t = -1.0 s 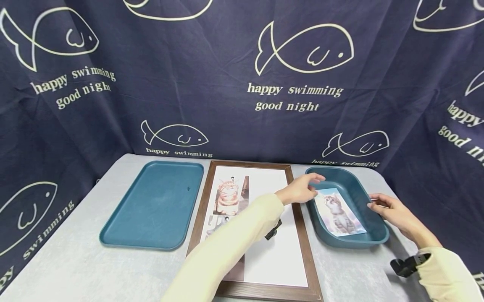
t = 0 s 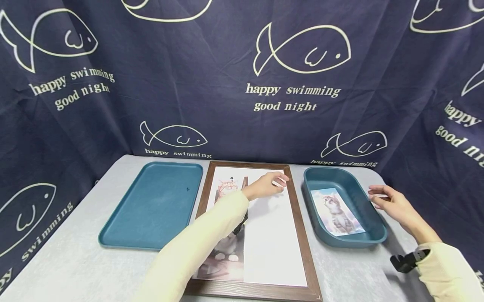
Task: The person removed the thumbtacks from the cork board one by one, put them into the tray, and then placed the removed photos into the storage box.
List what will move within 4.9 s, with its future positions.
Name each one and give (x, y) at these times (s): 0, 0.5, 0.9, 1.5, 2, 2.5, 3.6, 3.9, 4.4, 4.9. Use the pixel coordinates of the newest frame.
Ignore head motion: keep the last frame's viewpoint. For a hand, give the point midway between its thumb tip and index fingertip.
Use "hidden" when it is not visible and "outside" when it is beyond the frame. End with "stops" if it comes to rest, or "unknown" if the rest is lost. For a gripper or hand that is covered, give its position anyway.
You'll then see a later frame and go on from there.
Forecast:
left hand: (290, 186) (269, 184) (254, 181) (236, 177) (231, 178) (232, 180) (234, 179) stops
right hand: (375, 193) (369, 186) (349, 185) (321, 188) (301, 194) (286, 199) (262, 199) (256, 199) (249, 202) (246, 205)

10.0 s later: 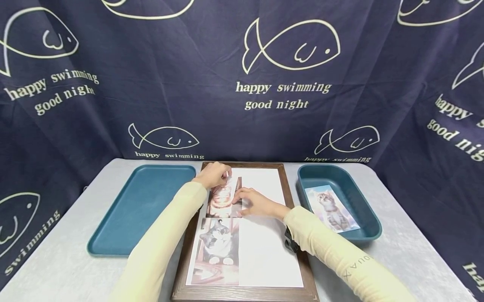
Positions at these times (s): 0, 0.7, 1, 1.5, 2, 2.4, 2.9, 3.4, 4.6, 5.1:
left hand: (231, 179) (231, 178) (232, 178) (232, 177) (230, 176) (228, 176) (220, 176) (205, 176) (187, 184) (187, 185)

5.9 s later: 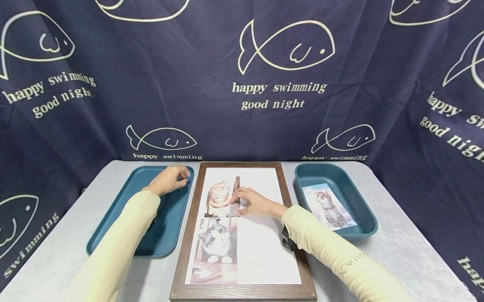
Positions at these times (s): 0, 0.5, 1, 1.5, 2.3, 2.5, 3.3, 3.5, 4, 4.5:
left hand: (191, 179) (202, 179) (213, 179) (219, 180) stops

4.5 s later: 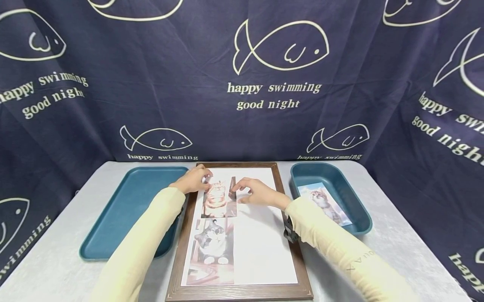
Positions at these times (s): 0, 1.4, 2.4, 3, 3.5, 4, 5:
left hand: (216, 182) (215, 181) (216, 179) (216, 180) (217, 179) (217, 176) (218, 168)
right hand: (240, 196) (291, 183) (330, 180) (349, 181) (355, 184) stops

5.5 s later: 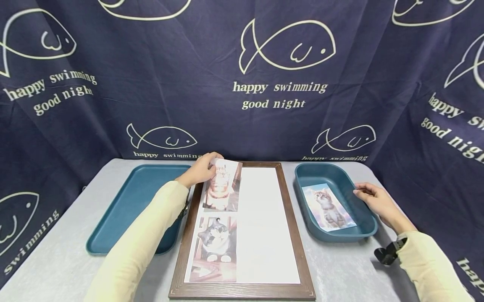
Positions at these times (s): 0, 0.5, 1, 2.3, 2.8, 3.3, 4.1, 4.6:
orange cat photo: (222, 185) (226, 182) (230, 181) (260, 185) (278, 182) (297, 183) (310, 183) (319, 188)
left hand: (223, 163) (225, 160) (230, 158) (257, 160) (273, 157) (290, 159) (302, 159) (309, 165)

